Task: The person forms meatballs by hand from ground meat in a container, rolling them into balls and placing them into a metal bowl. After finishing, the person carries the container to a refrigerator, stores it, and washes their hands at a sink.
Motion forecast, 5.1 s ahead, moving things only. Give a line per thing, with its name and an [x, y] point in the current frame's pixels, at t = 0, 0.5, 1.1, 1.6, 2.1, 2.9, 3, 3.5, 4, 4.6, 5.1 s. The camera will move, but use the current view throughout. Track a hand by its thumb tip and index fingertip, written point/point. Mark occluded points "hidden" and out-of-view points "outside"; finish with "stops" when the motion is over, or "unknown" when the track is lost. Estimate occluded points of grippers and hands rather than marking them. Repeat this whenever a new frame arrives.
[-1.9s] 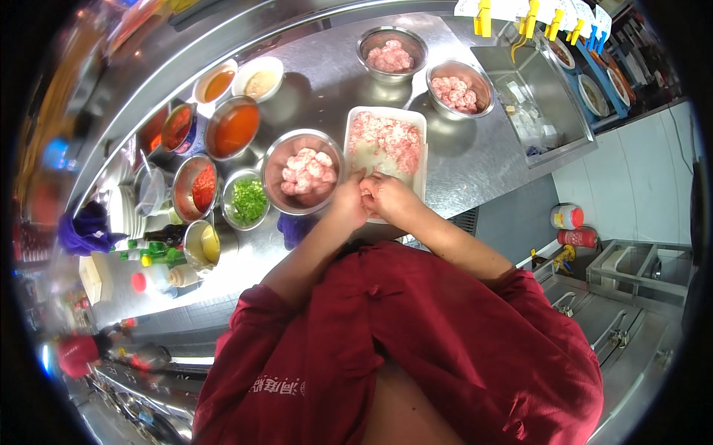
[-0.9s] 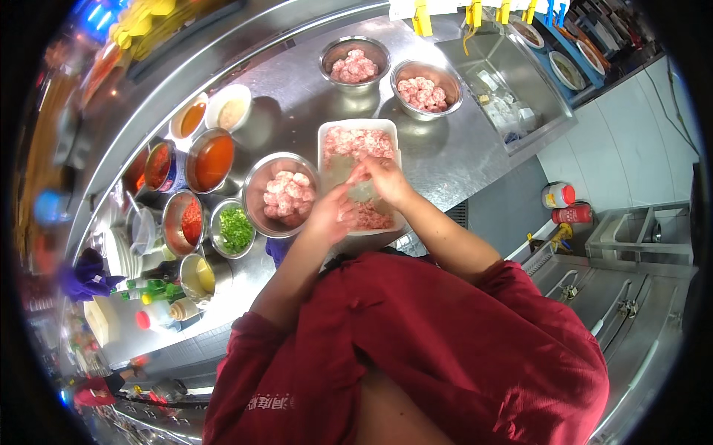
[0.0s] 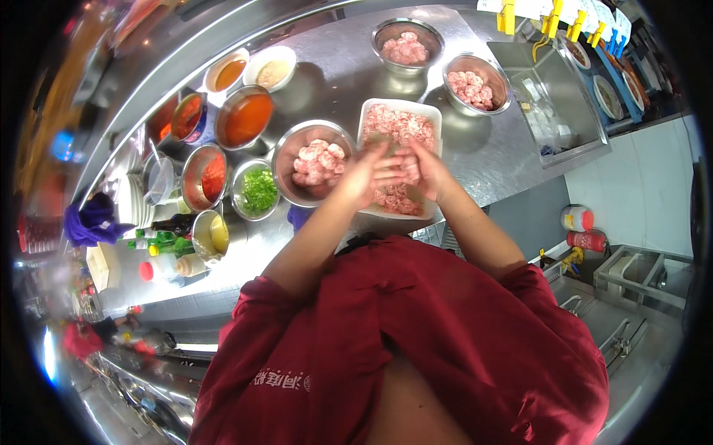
ball of ground meat: [409, 166] [375, 169] [394, 168] [376, 179] [373, 168] [368, 168] [402, 155] [387, 171] [368, 172] [383, 175] [371, 171]
left hand: [384, 139]/[392, 149] [375, 148]/[393, 154] [385, 141]/[382, 161] [376, 149]/[383, 156] [366, 144]/[371, 153] [355, 140]/[371, 154] [383, 134]/[404, 139] [392, 139]/[393, 154] [363, 144]/[371, 158] [382, 147]/[391, 158] [373, 141]/[381, 150]
right hand: [413, 136]/[402, 154] [419, 126]/[399, 141] [409, 136]/[397, 149] [406, 126]/[389, 145] [397, 126]/[378, 150] [411, 121]/[394, 137] [418, 126]/[399, 141] [410, 133]/[396, 145] [408, 121]/[388, 141] [410, 126]/[390, 135] [398, 122]/[376, 145]

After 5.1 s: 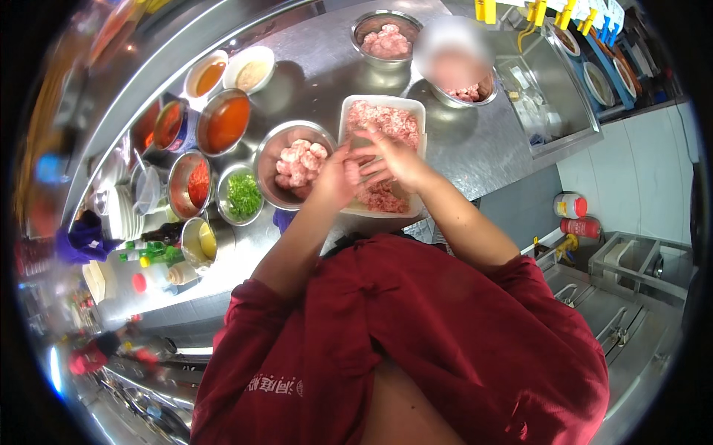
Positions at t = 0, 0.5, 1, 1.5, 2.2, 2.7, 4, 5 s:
white plastic tub of ground meat: [382, 154] [382, 154] [382, 154] [387, 154] [414, 185] [493, 194] [604, 103] outside
ball of ground meat: [353, 171] [301, 169] [289, 158] [289, 158] [289, 158] hidden hidden hidden
steel bowl of meatballs: [296, 165] [296, 165] [296, 165] [299, 127] [312, 100] stops
left hand: [354, 139]/[363, 148] [253, 194]/[266, 190] [268, 220]/[277, 215] [291, 159]/[290, 154] [372, 220]/[368, 217] [462, 209]/[465, 202] [607, 111]/[604, 109] outside
right hand: [378, 120]/[357, 143] [293, 147]/[307, 163] [299, 112]/[301, 117] [422, 186]/[422, 185] [438, 242]/[437, 234] [528, 237]/[528, 242] [618, 137]/[616, 139] outside/[553, 2]

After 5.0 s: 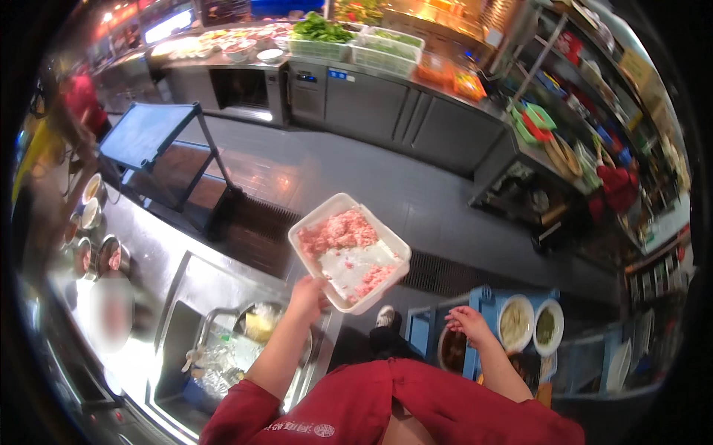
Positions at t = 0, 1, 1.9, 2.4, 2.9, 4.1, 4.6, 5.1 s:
white plastic tub of ground meat: [349, 253] [251, 126] [168, 91] [137, 96] [120, 93] [96, 95] [93, 91] [90, 90]
left hand: [323, 282]/[327, 277] [245, 135]/[247, 137] [167, 95]/[169, 96] [135, 95]/[136, 97] [118, 97]/[119, 97] [91, 99]/[92, 99] [84, 115]/[84, 116] [85, 112]/[86, 112]
right hand: [455, 311]/[451, 312] [375, 152]/[372, 153] [169, 79]/[165, 76] [148, 73]/[147, 71] [129, 81]/[130, 86] [99, 88]/[100, 91] [97, 87]/[97, 89] [94, 86]/[94, 88]

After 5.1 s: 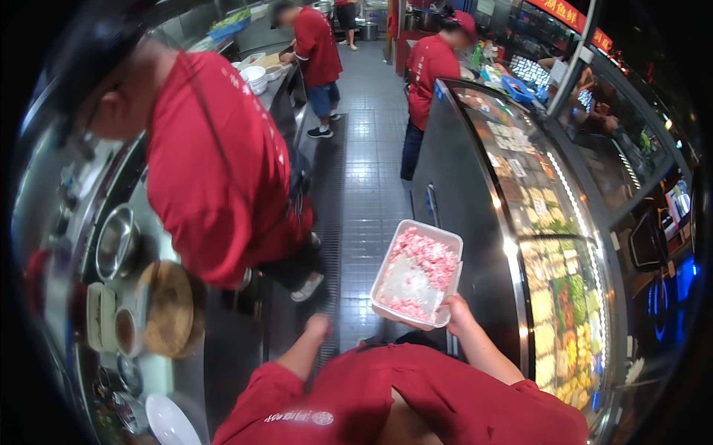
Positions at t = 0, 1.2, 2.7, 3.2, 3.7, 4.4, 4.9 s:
white plastic tub of ground meat: [418, 274] [370, 70] [366, 24] [370, 15] [373, 8] [405, 13] [428, 20]
left hand: [329, 316]/[332, 319] [343, 79]/[344, 85] [358, 26]/[359, 27] [362, 17]/[362, 17] [367, 8]/[366, 8] [394, 7]/[394, 8] [396, 16]/[396, 17]
right hand: [444, 301]/[442, 287] [380, 74]/[380, 75] [375, 26]/[374, 28] [376, 18]/[375, 20] [377, 11]/[377, 13] [403, 13]/[404, 14] [426, 20]/[426, 21]

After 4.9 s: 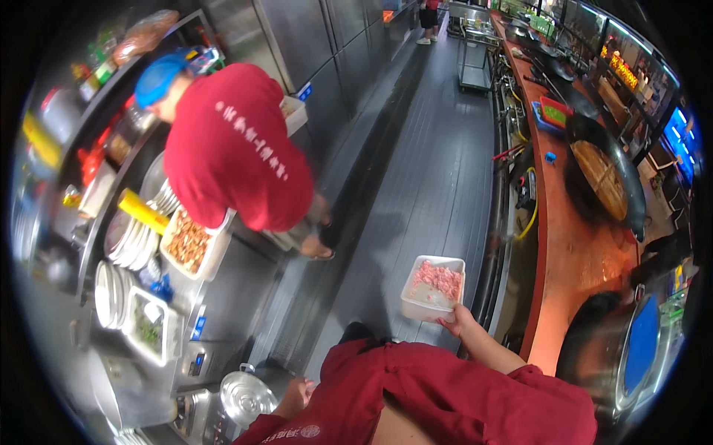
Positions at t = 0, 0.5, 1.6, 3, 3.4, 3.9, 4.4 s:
white plastic tub of ground meat: [433, 288] [474, 239] [449, 87] [436, 58] [438, 53] [438, 51] [437, 46]
left hand: [308, 377]/[309, 375] [337, 207]/[338, 210] [339, 79]/[335, 84] [374, 37]/[369, 36] [374, 37]/[369, 35] [375, 39]/[371, 39] [394, 36]/[390, 36]
right hand: [450, 306]/[443, 302] [485, 252]/[481, 252] [460, 91]/[458, 95] [447, 59]/[446, 64] [448, 53]/[447, 59] [451, 49]/[450, 54] [451, 43]/[449, 46]

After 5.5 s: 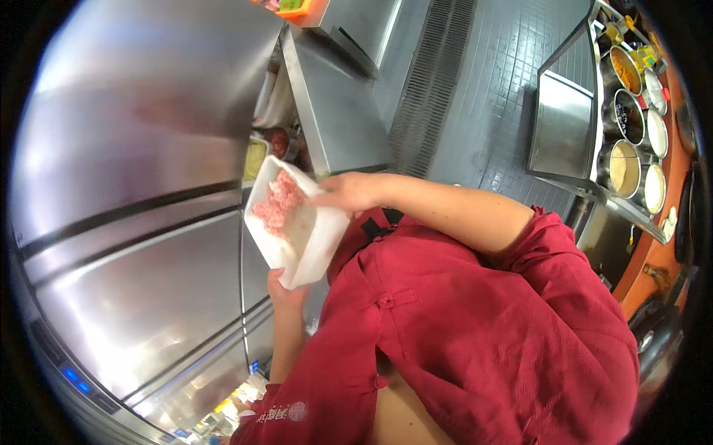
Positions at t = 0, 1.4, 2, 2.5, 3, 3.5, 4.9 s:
white plastic tub of ground meat: [292, 220] [334, 230] [295, 307] [307, 288] [307, 296] [279, 313] [238, 251]
steel refrigerator door: [340, 111] [342, 87] [256, 147] [256, 147] [256, 147] hidden hidden
steel refrigerator door: [262, 306] [262, 306] [262, 306] [262, 306] [245, 299] [282, 322] [319, 293]
left hand: [281, 269]/[291, 246] [321, 279]/[336, 265] [314, 352]/[314, 329] [283, 327]/[283, 315] [245, 302]/[250, 309] [303, 331]/[300, 331] [325, 355]/[323, 340]
right hand: [317, 198]/[325, 190] [417, 136]/[421, 101] [336, 266]/[342, 254] [348, 316]/[341, 293] [342, 350]/[340, 312] [289, 352]/[298, 326] [234, 251]/[248, 240]

